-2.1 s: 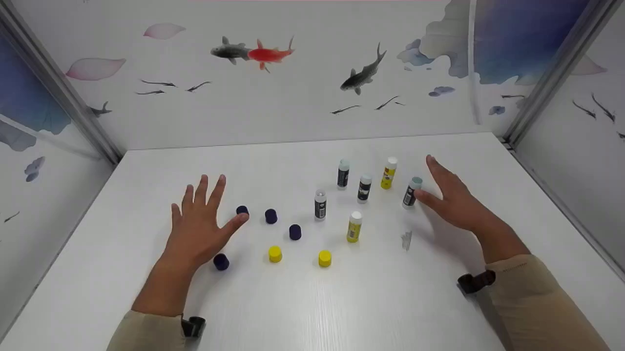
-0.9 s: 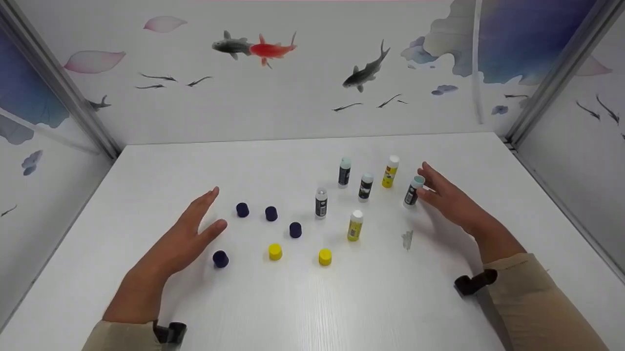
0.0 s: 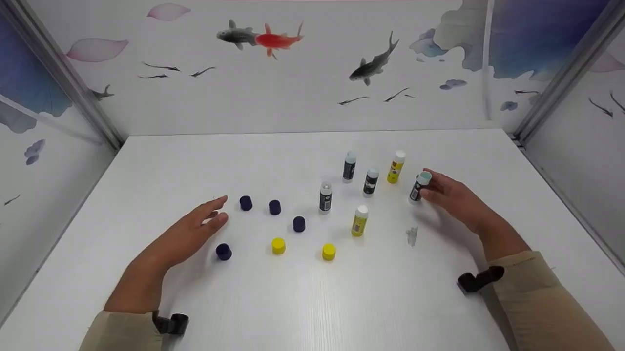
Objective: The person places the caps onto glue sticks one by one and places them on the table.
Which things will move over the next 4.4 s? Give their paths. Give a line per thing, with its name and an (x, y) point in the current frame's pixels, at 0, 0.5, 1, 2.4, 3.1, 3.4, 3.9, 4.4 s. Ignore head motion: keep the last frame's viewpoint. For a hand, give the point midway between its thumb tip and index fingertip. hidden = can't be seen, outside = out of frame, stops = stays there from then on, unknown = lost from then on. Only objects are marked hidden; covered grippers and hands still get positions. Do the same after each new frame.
navy blue cap: (224, 252) (224, 252) (224, 252) (223, 252) (223, 251) (223, 251) (226, 247) (233, 241)
left hand: (233, 207) (238, 218) (238, 233) (234, 252) (233, 251) (233, 251) (235, 247) (241, 241)

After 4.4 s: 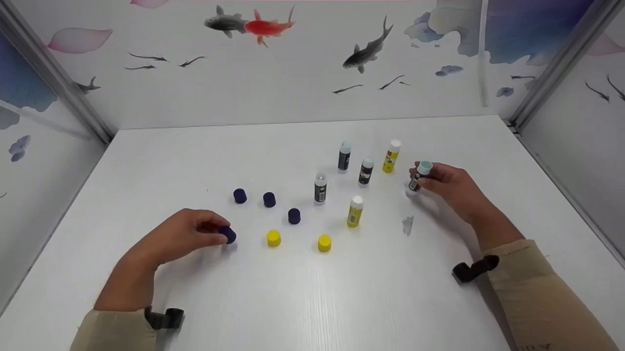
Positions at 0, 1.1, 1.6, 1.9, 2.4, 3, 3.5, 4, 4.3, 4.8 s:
dark-labelled glue stick: (419, 177) (414, 178) (411, 179) (408, 180) (404, 182) (401, 186) (399, 189) (395, 192) (393, 195) (390, 198)
navy blue cap: (228, 235) (251, 220) (260, 217) (265, 216) (272, 215) (286, 211) (296, 208) (306, 208) (307, 207) (312, 205)
left hand: (235, 235) (256, 220) (264, 219) (269, 217) (278, 218) (291, 214) (301, 212) (310, 213) (312, 211) (317, 208)
right hand: (418, 175) (413, 174) (409, 177) (406, 178) (403, 183) (400, 186) (396, 190) (393, 194) (390, 196) (386, 201)

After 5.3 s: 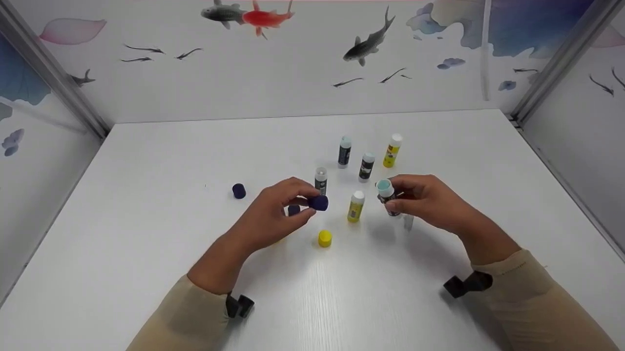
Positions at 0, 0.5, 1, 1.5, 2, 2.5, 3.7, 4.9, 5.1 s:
dark-labelled glue stick: (389, 198) (386, 203) (382, 209) (378, 214) (375, 220) (371, 226) (370, 231) stops
navy blue cap: (318, 202) (324, 203) (329, 205) (333, 208) (338, 213) (343, 219) (348, 227) (352, 231) (352, 232)
left hand: (323, 207) (327, 207) (332, 209) (337, 213) (342, 218) (347, 223) (352, 230) (355, 234) (355, 234)
right hand: (385, 202) (381, 208) (377, 214) (373, 220) (368, 224) (365, 231) (363, 238) stops

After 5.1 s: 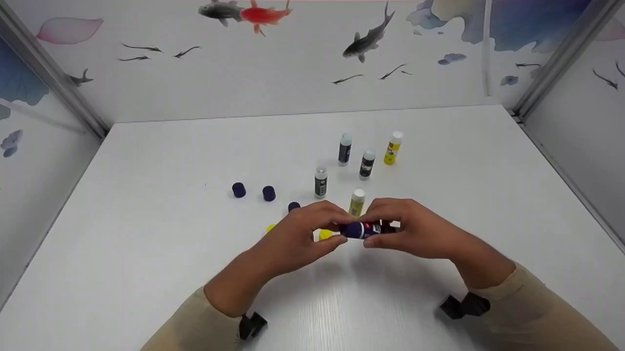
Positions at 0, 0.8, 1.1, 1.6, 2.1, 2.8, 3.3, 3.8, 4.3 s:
dark-labelled glue stick: (373, 229) (376, 231) (377, 231) (378, 234) (379, 233) (381, 232) (380, 230) (381, 227) (385, 219)
navy blue cap: (353, 230) (356, 232) (358, 232) (359, 235) (359, 234) (360, 233) (360, 231) (360, 226) (363, 217)
left hand: (356, 233) (357, 235) (359, 238) (360, 239) (360, 239) (361, 236) (361, 234) (355, 226) (348, 223)
right hand: (362, 237) (364, 238) (364, 240) (364, 242) (365, 242) (367, 242) (367, 239) (368, 234) (372, 226)

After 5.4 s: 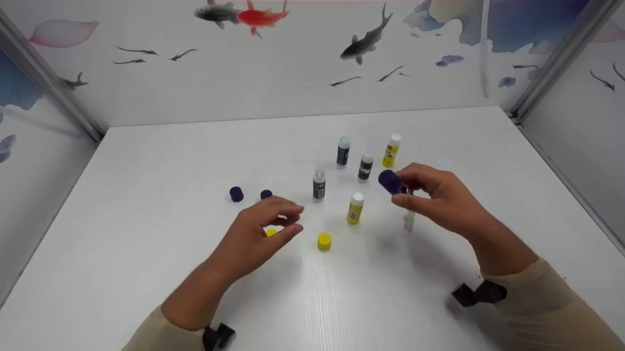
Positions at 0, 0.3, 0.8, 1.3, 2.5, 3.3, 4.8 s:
dark-labelled glue stick: (402, 191) (409, 183) (420, 167) (430, 155) (426, 145) (421, 147) (421, 150)
navy blue cap: (390, 180) (400, 170) (422, 149) (437, 136) (434, 131) (428, 134) (428, 137)
left hand: (308, 222) (308, 223) (305, 221) (303, 221) (298, 221) (291, 223) (283, 237)
right hand: (394, 194) (401, 184) (419, 163) (430, 149) (428, 142) (423, 144) (422, 146)

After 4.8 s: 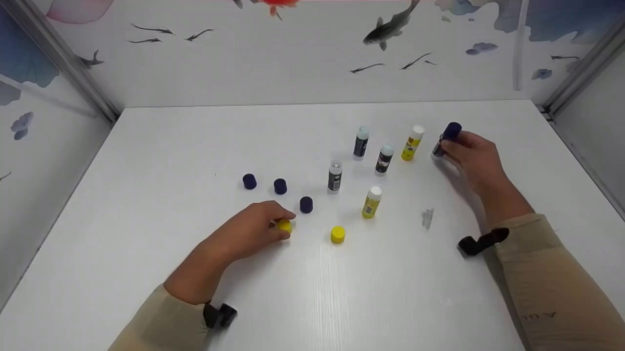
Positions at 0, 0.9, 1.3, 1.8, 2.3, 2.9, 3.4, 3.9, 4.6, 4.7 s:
yellow cap: (284, 227) (284, 228) (284, 228) (285, 229) (287, 228) (287, 226) (290, 224) (292, 222) stops
right hand: (445, 140) (445, 141) (445, 140) (445, 138) (451, 136) (458, 131) (466, 126) (472, 120) (461, 120) (460, 120)

